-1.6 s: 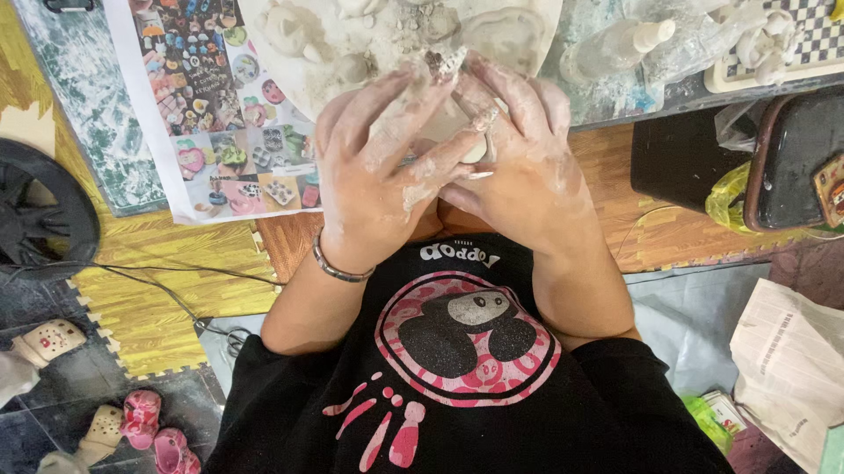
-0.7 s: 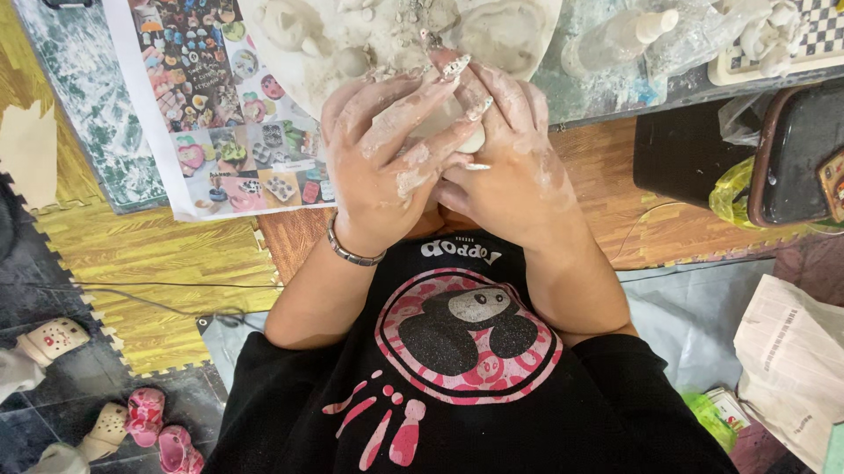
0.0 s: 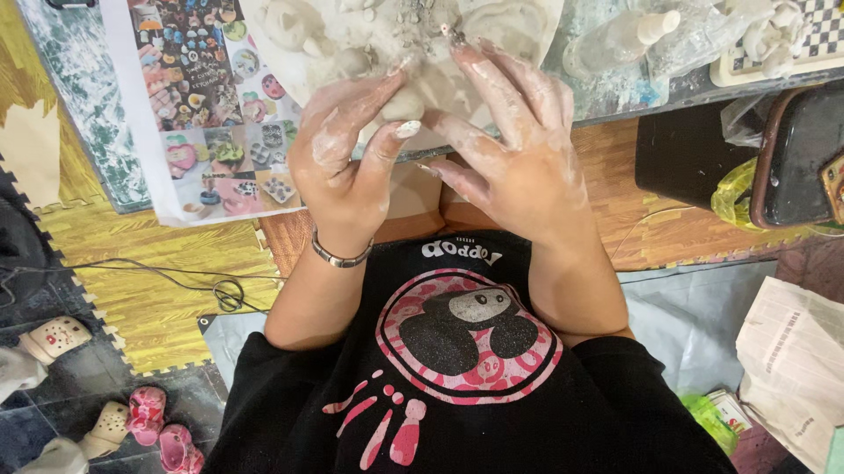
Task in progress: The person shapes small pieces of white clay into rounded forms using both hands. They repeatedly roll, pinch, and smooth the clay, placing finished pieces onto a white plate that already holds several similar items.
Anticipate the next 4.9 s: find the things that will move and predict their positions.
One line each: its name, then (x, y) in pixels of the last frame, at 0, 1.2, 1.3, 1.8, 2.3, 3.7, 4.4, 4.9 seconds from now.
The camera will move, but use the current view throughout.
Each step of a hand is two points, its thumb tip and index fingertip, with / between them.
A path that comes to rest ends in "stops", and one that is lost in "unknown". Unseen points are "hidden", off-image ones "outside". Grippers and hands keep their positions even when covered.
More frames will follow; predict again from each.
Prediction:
small white clay ball: (402, 107) (445, 149) (444, 153) (444, 136) (462, 146) (467, 138) (460, 142) (465, 132)
left hand: (410, 127)/(396, 85) (434, 137)/(437, 138) (434, 136)/(438, 140) (452, 153)/(453, 128) (453, 153)/(460, 136) (426, 136)/(446, 135) (404, 117)/(434, 118) (411, 118)/(441, 113)
right hand: (439, 171)/(436, 127) (423, 177)/(428, 104) (427, 177)/(429, 112) (435, 150)/(435, 101) (441, 148)/(451, 116) (447, 159)/(460, 115) (431, 169)/(454, 117) (441, 159)/(455, 97)

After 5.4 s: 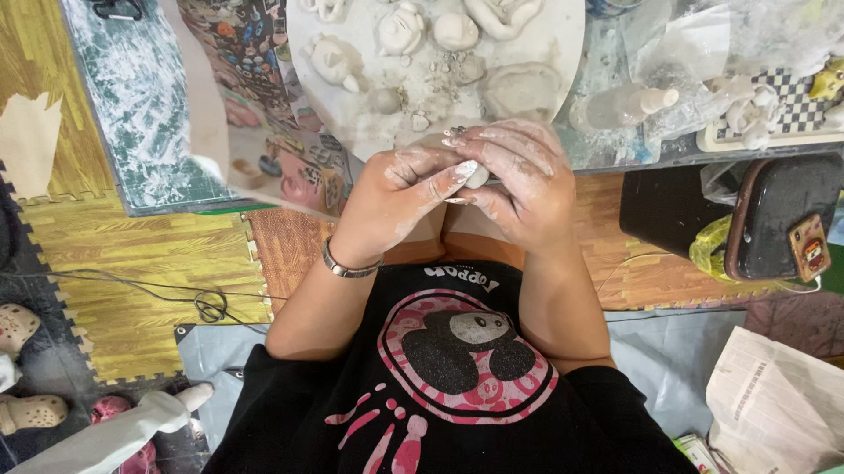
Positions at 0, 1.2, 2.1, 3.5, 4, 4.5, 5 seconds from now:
small white clay ball: (475, 175) (476, 180) (475, 173) (479, 177) (468, 179) (472, 183) (455, 172)
left hand: (459, 175)/(469, 175) (465, 177)/(481, 167) (461, 168)/(474, 165) (464, 176)/(481, 175) (447, 164)/(469, 175) (461, 180)/(467, 173) (467, 181)/(467, 177)
right hand: (451, 198)/(466, 144) (450, 202)/(466, 145) (451, 187)/(463, 146) (455, 203)/(471, 151) (445, 194)/(475, 157) (447, 202)/(462, 157) (441, 183)/(445, 145)

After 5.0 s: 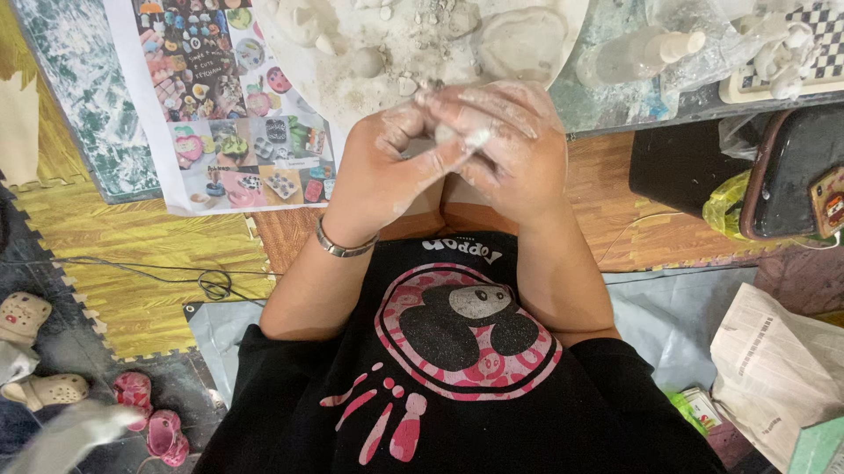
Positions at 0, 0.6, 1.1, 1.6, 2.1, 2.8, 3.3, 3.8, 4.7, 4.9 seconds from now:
small white clay ball: (450, 136) (454, 146) (455, 143) (491, 139) (373, 181) (427, 201) (473, 218) (460, 198) hidden hidden
left hand: (463, 145)/(464, 140) (467, 159)/(469, 143) (468, 157)/(467, 140) (426, 118)/(462, 121) (289, 109)/(357, 54) (446, 125)/(467, 33) (406, 140)/(495, 45) (377, 99)/(485, 50) (407, 134)/(479, 119) (462, 169)/(433, 117)
right hand: (435, 149)/(437, 104) (445, 155)/(435, 114) (440, 148)/(441, 102) (459, 149)/(478, 114) (361, 214)/(355, 118) (499, 227)/(490, 83) (486, 281)/(625, 130) (516, 312)/(675, 153) (542, 372)/(611, 234) (548, 371)/(587, 242)

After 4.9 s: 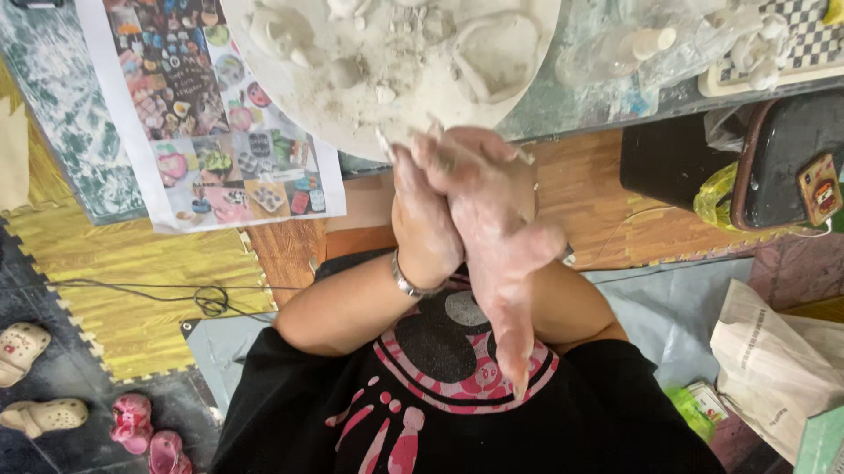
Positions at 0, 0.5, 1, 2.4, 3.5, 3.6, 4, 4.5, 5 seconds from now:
small white clay ball: hidden (452, 215) (410, 210) (468, 184) (447, 182) (451, 185) (460, 189) (437, 199) (430, 204)
left hand: (440, 183)/(412, 134) (390, 105)/(498, 109) (295, 146)/(379, 54) (450, 188)/(472, 174) (468, 187)/(466, 180) (468, 197)/(475, 178) (466, 194)/(479, 189) (450, 210)/(451, 208) (432, 190)/(433, 179)
right hand: (534, 378)/(554, 249) (561, 298)/(512, 200) (393, 243)/(384, 173) (447, 204)/(452, 161) (432, 203)/(435, 153) (436, 199)/(436, 157) (448, 204)/(450, 168) (429, 215)/(427, 172) (412, 219)/(400, 163)

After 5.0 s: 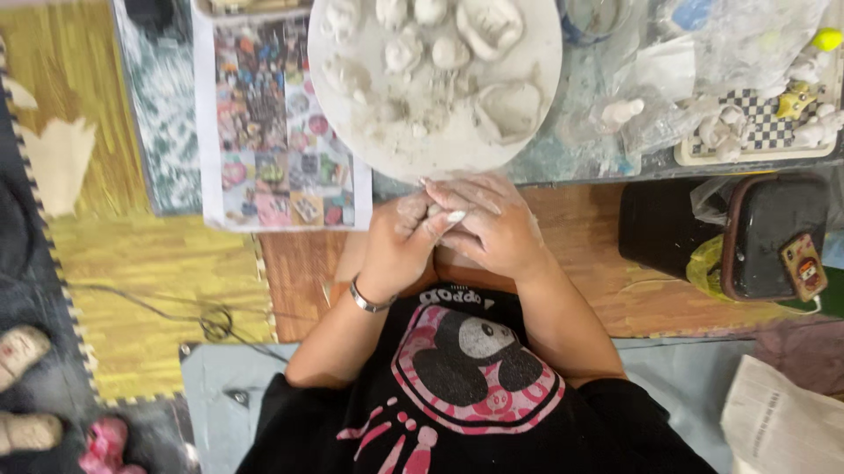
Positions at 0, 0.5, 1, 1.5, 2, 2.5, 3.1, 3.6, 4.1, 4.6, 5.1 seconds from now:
small white clay ball: (450, 226) (443, 230) (451, 202) (478, 170) (445, 197) (448, 198) (435, 198) (439, 200) (443, 202) (453, 197) (453, 200)
left hand: (452, 214)/(453, 206) (446, 235)/(454, 224) (450, 204)/(460, 201) (437, 186)/(456, 182) (420, 202)/(441, 195) (427, 193)/(444, 199) (442, 203)/(449, 191) (444, 209)/(447, 197) (429, 191)/(439, 196) (435, 202)/(446, 199) (437, 198)/(444, 192)
right hand: (434, 238)/(429, 189) (437, 242)/(432, 207) (436, 215)/(439, 185) (475, 184)/(466, 148) (429, 207)/(433, 166) (442, 200)/(441, 178) (429, 203)/(420, 173) (428, 212)/(427, 177) (437, 205)/(435, 176) (433, 231)/(451, 162) (428, 214)/(441, 165)

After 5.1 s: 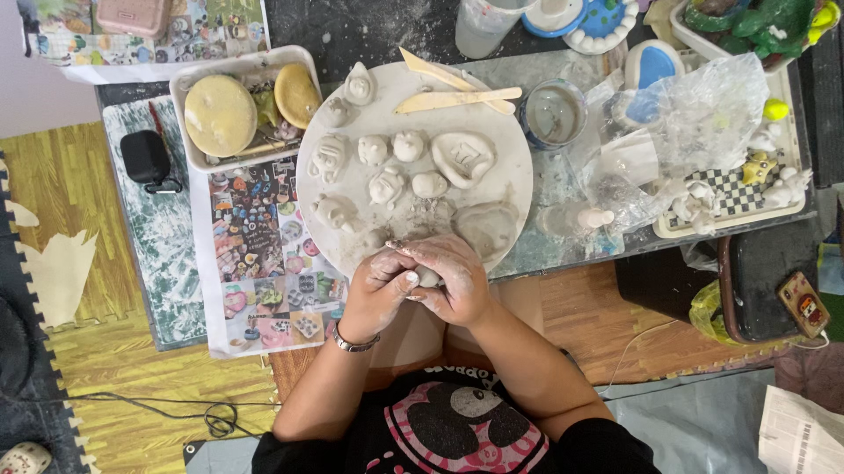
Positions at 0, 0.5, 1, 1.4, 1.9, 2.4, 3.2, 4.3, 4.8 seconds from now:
small white clay ball: (427, 276) (422, 282) (413, 287) (414, 284) (413, 283) (414, 281) (414, 283) stops
left hand: (414, 274)/(421, 265) (403, 278)/(421, 270) (400, 278)/(424, 273) (395, 274)/(416, 273) (400, 274)/(418, 270) (395, 282)/(414, 271) (397, 273)/(416, 276) stops
right hand: (404, 292)/(412, 250) (396, 297)/(413, 252) (409, 316)/(419, 283) (394, 302)/(400, 267) (399, 303)/(401, 267) (399, 298)/(401, 261) (399, 300)/(400, 269) (403, 303)/(400, 261) (406, 311)/(398, 263)

